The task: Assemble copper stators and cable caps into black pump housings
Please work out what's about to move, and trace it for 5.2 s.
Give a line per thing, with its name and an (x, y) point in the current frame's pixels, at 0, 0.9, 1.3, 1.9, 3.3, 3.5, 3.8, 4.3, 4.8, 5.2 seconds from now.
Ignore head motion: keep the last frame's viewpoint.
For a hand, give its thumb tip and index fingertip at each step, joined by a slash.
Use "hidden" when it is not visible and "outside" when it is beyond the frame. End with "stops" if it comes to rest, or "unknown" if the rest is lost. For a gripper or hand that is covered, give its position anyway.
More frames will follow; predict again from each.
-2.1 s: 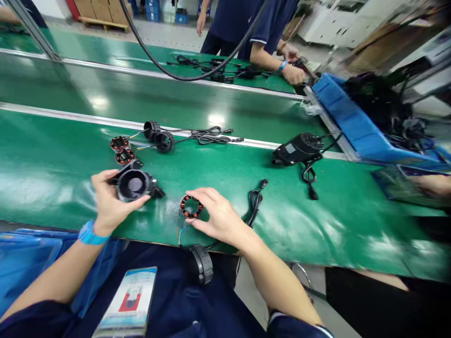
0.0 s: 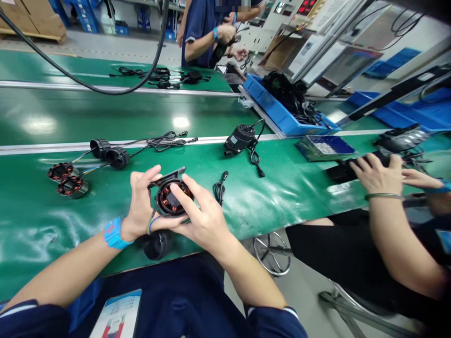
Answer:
black pump housing: (171, 196) (137, 183) (151, 206) (148, 207) (141, 202) (145, 200) (147, 202) (152, 204) (141, 200) (140, 201)
copper-wound stator: (172, 197) (135, 185) (152, 206) (147, 206) hidden hidden hidden hidden hidden hidden
black cap with power cable: (156, 244) (169, 236) (189, 193) (170, 181) (131, 196) (138, 195) (141, 198) (147, 200) (136, 198) (137, 194)
left hand: (184, 213)/(159, 167) (152, 190)/(140, 189) (160, 215)/(147, 215) (154, 220)/(147, 217) (141, 209)/(135, 155) (150, 210)/(153, 167) (149, 211)/(142, 188) (156, 210)/(153, 189) (151, 211)/(136, 188) (144, 208)/(127, 184)
right hand: (167, 216)/(173, 187) (176, 282)/(168, 204) (177, 206)/(179, 171) (158, 201)/(170, 162) (144, 215)/(123, 185) (151, 227)/(132, 176) (151, 226)/(141, 171) (155, 219)/(145, 171) (164, 178)/(160, 158) (173, 183)/(172, 180)

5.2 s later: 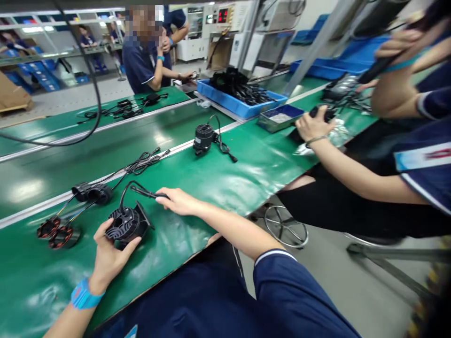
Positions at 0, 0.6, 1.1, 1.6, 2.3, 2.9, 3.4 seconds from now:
black pump housing: (130, 228) (260, 163) (243, 128) stops
black cap with power cable: (123, 223) (263, 157) (243, 123) (241, 121) stops
copper-wound stator: (63, 238) (63, 238) (63, 238) (63, 238) (63, 238) (70, 239) (95, 240)
copper-wound stator: (49, 228) (49, 228) (49, 228) (49, 228) (49, 228) (59, 230) (91, 222)
black cap with power cable: (100, 194) (100, 194) (100, 194) (100, 194) (100, 194) (100, 194) (139, 221)
black cap with power cable: (83, 192) (83, 192) (83, 192) (83, 192) (83, 192) (83, 192) (128, 209)
left hand: (135, 234)/(110, 217) (266, 171)/(258, 151) (247, 134)/(240, 117) (244, 133)/(237, 114) (180, 219)/(163, 201) (64, 237)/(63, 227) (86, 241)/(94, 224)
right hand: (155, 200)/(155, 198) (275, 173)/(275, 163) (251, 145)/(253, 137) (255, 143)/(258, 136) (268, 137)/(276, 126) (136, 175)/(133, 161) (189, 191)/(197, 186)

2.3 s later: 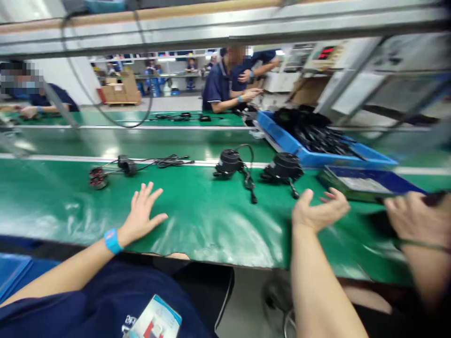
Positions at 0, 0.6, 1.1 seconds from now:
copper-wound stator: (99, 181) (103, 183) (112, 192)
copper-wound stator: (97, 174) (102, 175) (116, 180)
black cap with power cable: (130, 168) (130, 168) (138, 195)
black cap with power cable: (123, 162) (123, 162) (137, 182)
left hand: (163, 214)/(160, 191) (101, 180)/(105, 175) (107, 189)/(118, 183)
right hand: (307, 194)/(327, 185) (160, 166)/(164, 155) (186, 199)/(196, 199)

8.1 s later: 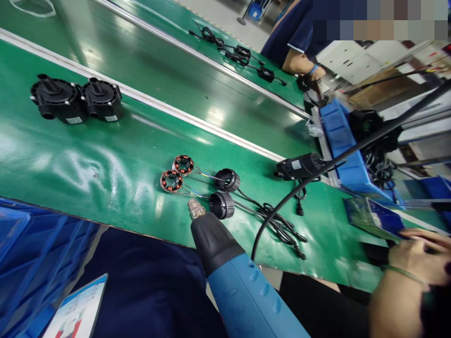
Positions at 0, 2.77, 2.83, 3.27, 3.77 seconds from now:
black pump housing: hidden hidden hidden (91, 149) (75, 146)

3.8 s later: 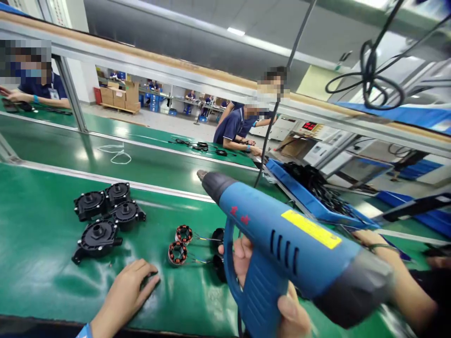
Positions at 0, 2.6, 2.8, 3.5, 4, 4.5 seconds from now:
copper-wound stator: (178, 253) (173, 254) (186, 258) (190, 280) (187, 277) (186, 279)
black pump housing: (99, 238) (147, 288) (155, 276) (180, 279) (176, 280) (176, 281)
left hand: (157, 277)/(156, 276) (129, 287)/(124, 299) (129, 285)/(131, 292) (176, 304)/(154, 269) (195, 292)/(173, 256) (195, 300)/(170, 258)

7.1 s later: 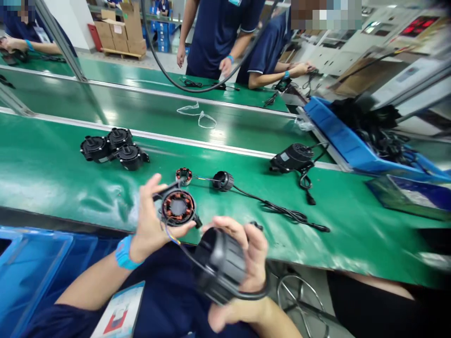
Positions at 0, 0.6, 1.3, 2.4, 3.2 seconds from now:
copper-wound stator: (178, 207) (184, 208) (186, 206) (190, 198) (194, 200)
black cap with power cable: (220, 266) (221, 209) (225, 190) stops
black pump housing: (176, 208) (182, 210) (186, 208) (189, 200) (194, 202)
left hand: (186, 220)/(159, 182) (193, 219)/(185, 198) (193, 221)/(185, 214) (187, 214)/(188, 207) (189, 215)/(193, 204)
right hand: (200, 325)/(231, 220) (224, 227)/(225, 190) (228, 202)/(224, 175) (224, 175)/(211, 181) (229, 182)/(211, 181)

